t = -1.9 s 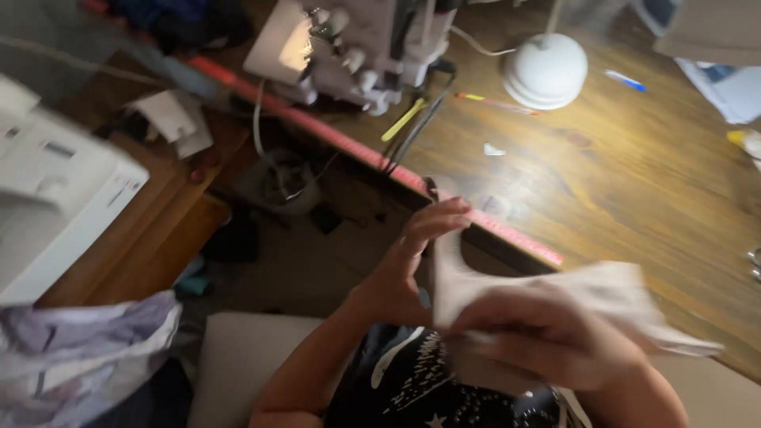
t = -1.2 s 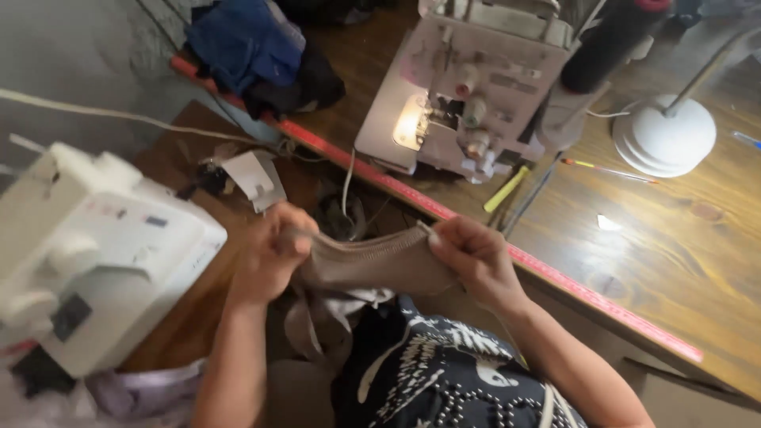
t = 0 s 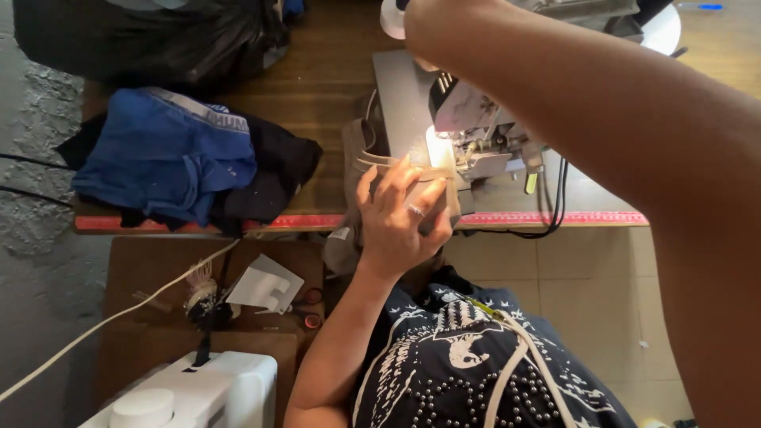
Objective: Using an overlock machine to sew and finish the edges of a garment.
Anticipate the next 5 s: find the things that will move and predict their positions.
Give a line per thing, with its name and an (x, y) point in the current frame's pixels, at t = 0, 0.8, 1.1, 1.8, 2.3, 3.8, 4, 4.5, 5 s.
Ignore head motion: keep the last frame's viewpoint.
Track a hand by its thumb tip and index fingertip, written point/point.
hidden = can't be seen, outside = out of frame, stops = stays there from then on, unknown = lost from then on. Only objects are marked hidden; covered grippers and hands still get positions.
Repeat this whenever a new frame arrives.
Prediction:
beige ribbed garment: (386, 196) (405, 193) (409, 192) (410, 187) (413, 188) (428, 191) (418, 181) (431, 196) (451, 227)
left hand: (442, 204)/(443, 183) (463, 201)/(456, 156) (479, 204)/(457, 151) (474, 192)/(452, 149) (474, 188)/(455, 156) (465, 202)/(455, 151) (450, 198)/(459, 151) (436, 237)/(426, 225) (487, 201)/(461, 169)

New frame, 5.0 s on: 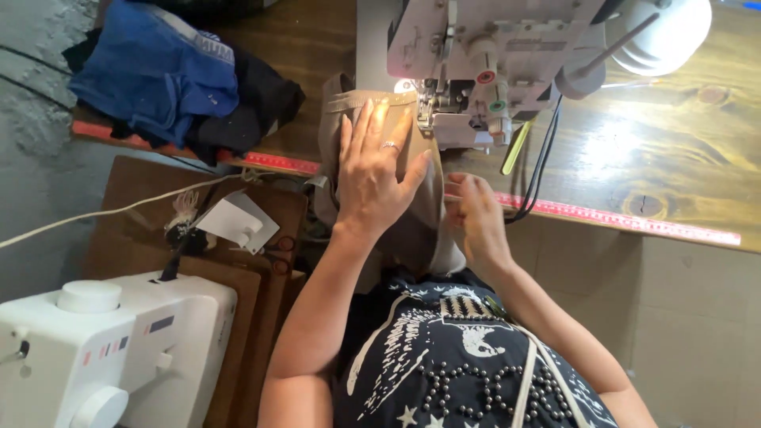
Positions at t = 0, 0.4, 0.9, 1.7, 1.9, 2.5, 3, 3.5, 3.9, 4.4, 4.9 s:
beige ribbed garment: (392, 172) (384, 164) (384, 171) (386, 174) (385, 171) (385, 166) (384, 162) (387, 155) (392, 153) (393, 146) (394, 144)
left hand: (431, 152)/(410, 114) (425, 154)/(410, 113) (424, 155)/(409, 110) (426, 157)/(411, 108) (427, 157)/(413, 108) (428, 159)/(414, 106) (431, 167)/(412, 105) (416, 158)/(398, 118) (432, 167)/(407, 96) (430, 166)/(409, 85) (427, 164)/(413, 78)
right hand: (461, 185)/(448, 180) (452, 193)/(446, 191) (447, 195)/(439, 197) (439, 201)/(433, 204) (441, 201)/(434, 204) (438, 202)/(432, 202) (432, 206)/(432, 199) (417, 233)/(419, 211) (428, 237)/(424, 216) (448, 233)/(445, 229) (433, 223)/(426, 217)

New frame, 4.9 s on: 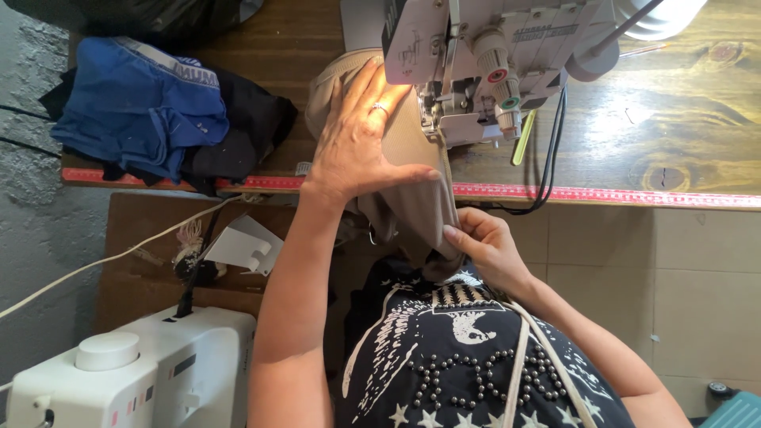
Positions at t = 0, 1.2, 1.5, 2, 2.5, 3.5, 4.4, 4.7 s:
beige ribbed garment: (398, 155) (390, 163) (390, 158) (392, 148) (386, 141) (384, 136) (366, 132) (365, 134)
left hand: (438, 175)/(410, 83) (448, 177)/(408, 90) (441, 179)/(407, 86) (437, 172)/(400, 83) (434, 159)/(392, 59) (429, 140)/(390, 52) (431, 151)/(391, 126) (446, 188)/(406, 86)
right hand: (448, 229)/(440, 224) (457, 215)/(448, 210) (452, 217)/(443, 207) (446, 240)/(446, 228) (448, 245)/(446, 231) (450, 238)/(442, 235) (445, 239)/(443, 223) (447, 236)/(440, 210)

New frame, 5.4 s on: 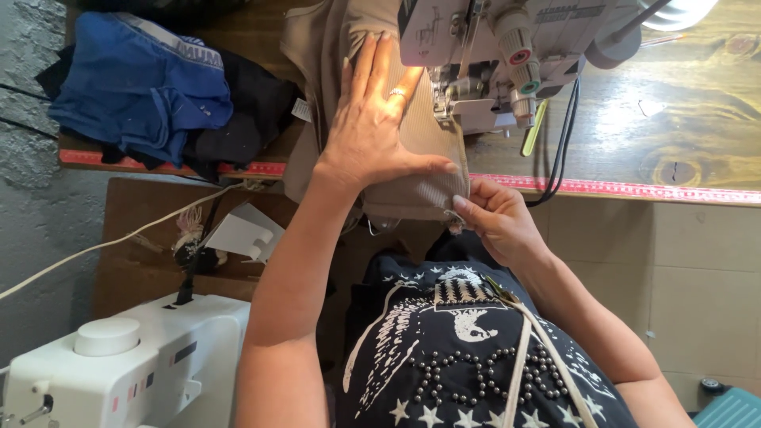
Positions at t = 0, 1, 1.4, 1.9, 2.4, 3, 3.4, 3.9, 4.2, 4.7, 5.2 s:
beige ribbed garment: (373, 119) (370, 108) (370, 100) (367, 100) (367, 112) (364, 115) stops
left hand: (457, 166)/(421, 68) (452, 138)/(404, 34) (448, 135)/(403, 30) (447, 174)/(445, 118) (453, 163)/(447, 169) (447, 159)/(445, 162) (461, 165)/(451, 168) (453, 174)/(445, 183) (452, 186)/(440, 199) (452, 200)/(449, 204) (447, 180)/(449, 180)
right hand: (457, 202)/(449, 192) (459, 183)/(454, 180) (459, 173)/(465, 174) (462, 175)/(469, 163) (472, 176)/(473, 168) (464, 159)/(468, 148) (466, 156)/(468, 155) (470, 160)/(467, 165) (461, 186)/(459, 183) (472, 197)/(463, 197) (463, 184)/(479, 167)

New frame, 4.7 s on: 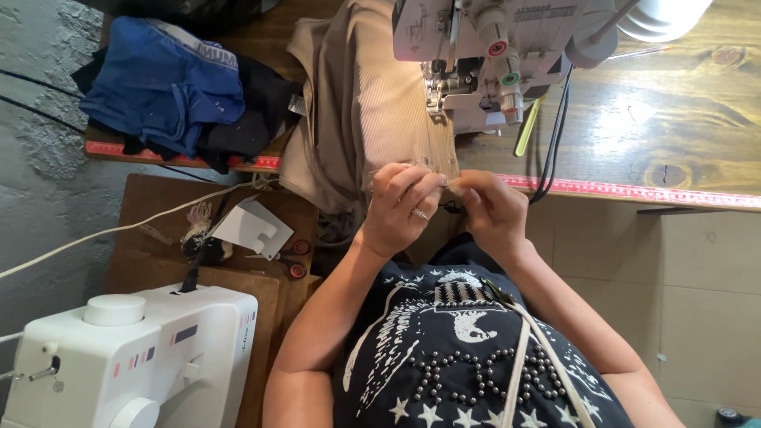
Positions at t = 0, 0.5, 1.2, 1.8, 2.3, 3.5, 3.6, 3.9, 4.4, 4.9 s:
beige ribbed garment: (363, 109) (362, 107) (362, 104) (362, 101) (360, 100) (358, 100) (358, 100) (357, 99) (351, 98) (348, 100)
left hand: (443, 184)/(441, 188) (439, 165)/(440, 164) (438, 162)/(443, 163) (432, 162)/(432, 170) (432, 160)/(439, 162) (420, 147)/(432, 144) (418, 145)/(430, 143) (416, 139)/(429, 138) (422, 125)/(424, 122) (422, 103)/(420, 105)
right hand: (464, 183)/(455, 184) (457, 173)/(471, 159) (453, 167)/(456, 156) (453, 164)/(458, 154) (449, 169)/(454, 151) (450, 152)/(457, 137) (449, 151)/(455, 138) (451, 150)/(454, 137) (445, 146)/(452, 126) (446, 117)/(447, 110)

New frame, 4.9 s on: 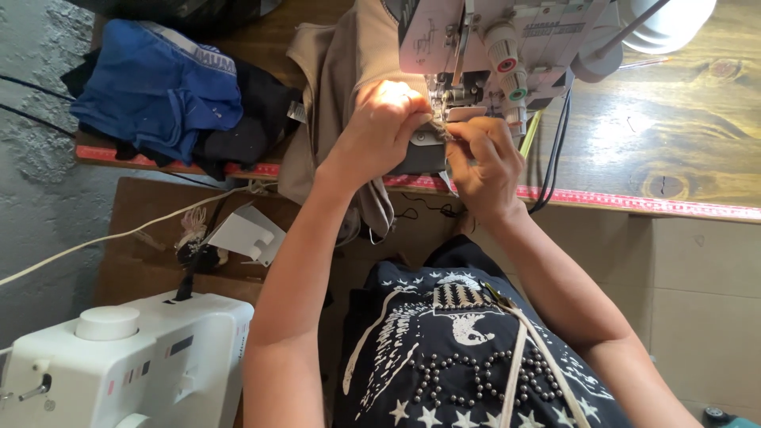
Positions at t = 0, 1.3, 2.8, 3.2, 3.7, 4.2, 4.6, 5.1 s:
left hand: (425, 117)/(424, 119) (447, 144)/(446, 136) (438, 145)/(434, 139) (433, 110)/(431, 115) (436, 105)/(431, 108) (430, 129)/(431, 100) (424, 112)/(413, 104) (427, 134)/(437, 130)
right hand: (450, 132)/(451, 126) (470, 136)/(466, 144) (467, 131)/(470, 134) (445, 151)/(456, 145) (452, 145)/(450, 153) (452, 131)/(453, 138) (454, 136)/(447, 145) (458, 157)/(460, 152)

